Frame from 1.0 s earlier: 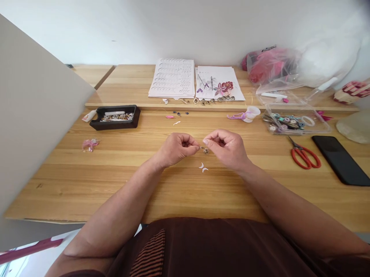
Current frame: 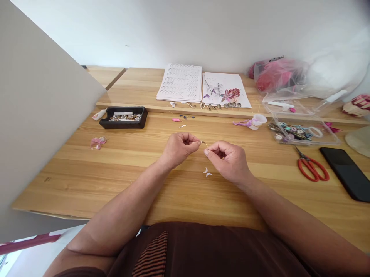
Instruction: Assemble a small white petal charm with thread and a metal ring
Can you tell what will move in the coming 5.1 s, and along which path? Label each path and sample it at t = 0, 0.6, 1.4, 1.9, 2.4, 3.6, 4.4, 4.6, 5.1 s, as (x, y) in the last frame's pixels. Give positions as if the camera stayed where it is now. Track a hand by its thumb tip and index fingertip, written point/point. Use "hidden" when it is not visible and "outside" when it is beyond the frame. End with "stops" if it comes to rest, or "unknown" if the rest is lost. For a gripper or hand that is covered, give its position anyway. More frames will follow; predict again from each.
small thread-wrapped petal piece on thin wire: (203, 142) (207, 152) (203, 140) (207, 150) (206, 144) (208, 143) stops
left hand: (203, 143)/(198, 144) (207, 152)/(202, 154) (202, 140)/(197, 142) (207, 153)/(202, 154) (208, 144)/(202, 148) (209, 144)/(205, 145) (210, 146)/(207, 146) stops
right hand: (207, 151)/(208, 156) (208, 146)/(209, 150) (203, 150)/(206, 155) (211, 144)/(213, 148) (207, 147)/(208, 146) (209, 142)/(213, 146) stops

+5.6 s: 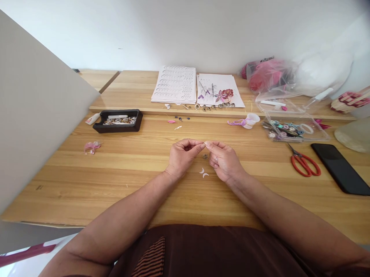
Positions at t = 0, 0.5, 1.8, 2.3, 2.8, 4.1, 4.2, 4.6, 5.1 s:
small thread-wrapped petal piece on thin wire: (205, 143) (206, 143) (204, 143) (201, 140) (199, 138) (202, 142) stops
left hand: (207, 144)/(203, 145) (207, 144)/(203, 144) (206, 143)/(202, 146) (201, 139)/(197, 144) (198, 139)/(195, 143) (203, 141)/(198, 146) stops
right hand: (205, 142)/(209, 147) (205, 141)/(210, 146) (205, 142)/(209, 147) (203, 144)/(205, 145) (197, 148)/(200, 154) (204, 147)/(203, 144) (204, 148)/(202, 143) (204, 144)/(207, 146) (204, 143)/(206, 145)

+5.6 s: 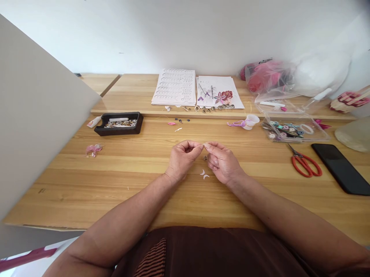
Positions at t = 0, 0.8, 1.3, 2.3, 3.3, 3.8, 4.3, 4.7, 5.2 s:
left hand: (204, 145)/(200, 148) (198, 140)/(194, 144) (207, 147)/(200, 152) (204, 147)/(199, 150) (205, 150)/(200, 152) (202, 141)/(195, 146) (207, 150)/(200, 153) (203, 143)/(197, 147) (205, 152)/(201, 153)
right hand: (205, 145)/(207, 147) (199, 153)/(203, 157) (209, 141)/(211, 146) (205, 153)/(204, 157) (207, 148)/(208, 152) (201, 151)/(204, 156) (211, 143)/(212, 147) (200, 150)/(204, 155) (208, 149)/(208, 153)

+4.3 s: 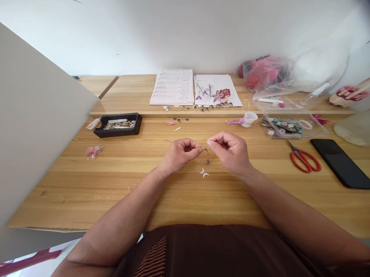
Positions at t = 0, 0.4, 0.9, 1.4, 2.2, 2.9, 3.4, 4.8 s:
small thread-wrapped petal piece on thin wire: (205, 149) (201, 142) (205, 150) (199, 140) (200, 141) (207, 151) (196, 138) (206, 151)
left hand: (205, 149)/(199, 151) (201, 141)/(196, 146) (204, 151)/(200, 152) (199, 139)/(194, 144) (200, 141)/(195, 145) (208, 151)/(202, 153) (197, 137)/(192, 142) (206, 152)/(201, 153)
right hand: (210, 142)/(210, 146) (199, 149)/(203, 154) (207, 148)/(207, 151) (199, 151)/(202, 155) (200, 148)/(205, 152) (206, 142)/(209, 146) (199, 151)/(200, 155) (207, 142)/(209, 147)

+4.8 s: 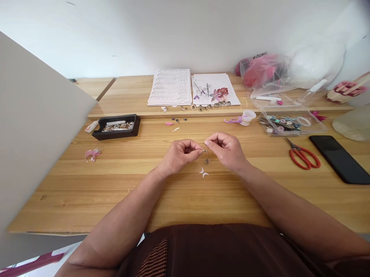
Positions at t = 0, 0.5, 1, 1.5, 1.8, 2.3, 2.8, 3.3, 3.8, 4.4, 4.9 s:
small thread-wrapped petal piece on thin wire: (205, 151) (198, 142) (203, 145) (201, 148) (205, 151) (197, 142) (203, 145) (200, 146) (201, 146) (200, 146) (204, 153)
left hand: (205, 152)/(200, 153) (197, 142)/(193, 144) (203, 146)/(197, 149) (202, 148)/(197, 150) (205, 152)/(200, 153) (197, 142)/(193, 145) (203, 147)/(198, 149) (200, 146)/(196, 148) (201, 145)/(196, 148) (201, 147)/(196, 149) (206, 153)/(199, 154)
right hand: (205, 142)/(208, 146) (199, 154)/(202, 159) (203, 143)/(207, 147) (203, 148)/(205, 152) (206, 142)/(208, 147) (199, 154)/(203, 159) (204, 143)/(207, 148) (201, 152)/(204, 156) (201, 145)/(205, 149) (205, 147)/(205, 151) (206, 145)/(205, 148)

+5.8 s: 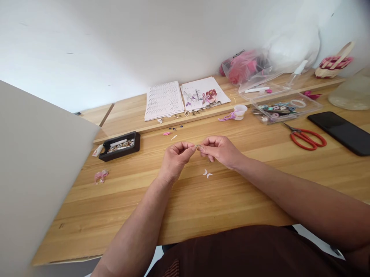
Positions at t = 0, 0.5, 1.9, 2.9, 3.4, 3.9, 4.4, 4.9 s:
right hand: (196, 148)/(201, 151) (196, 155)/(201, 159) (197, 149)/(200, 150) (198, 147)/(201, 149) (199, 148)/(202, 149) (199, 147)/(204, 149) (200, 145)/(203, 149) (196, 152)/(195, 142)

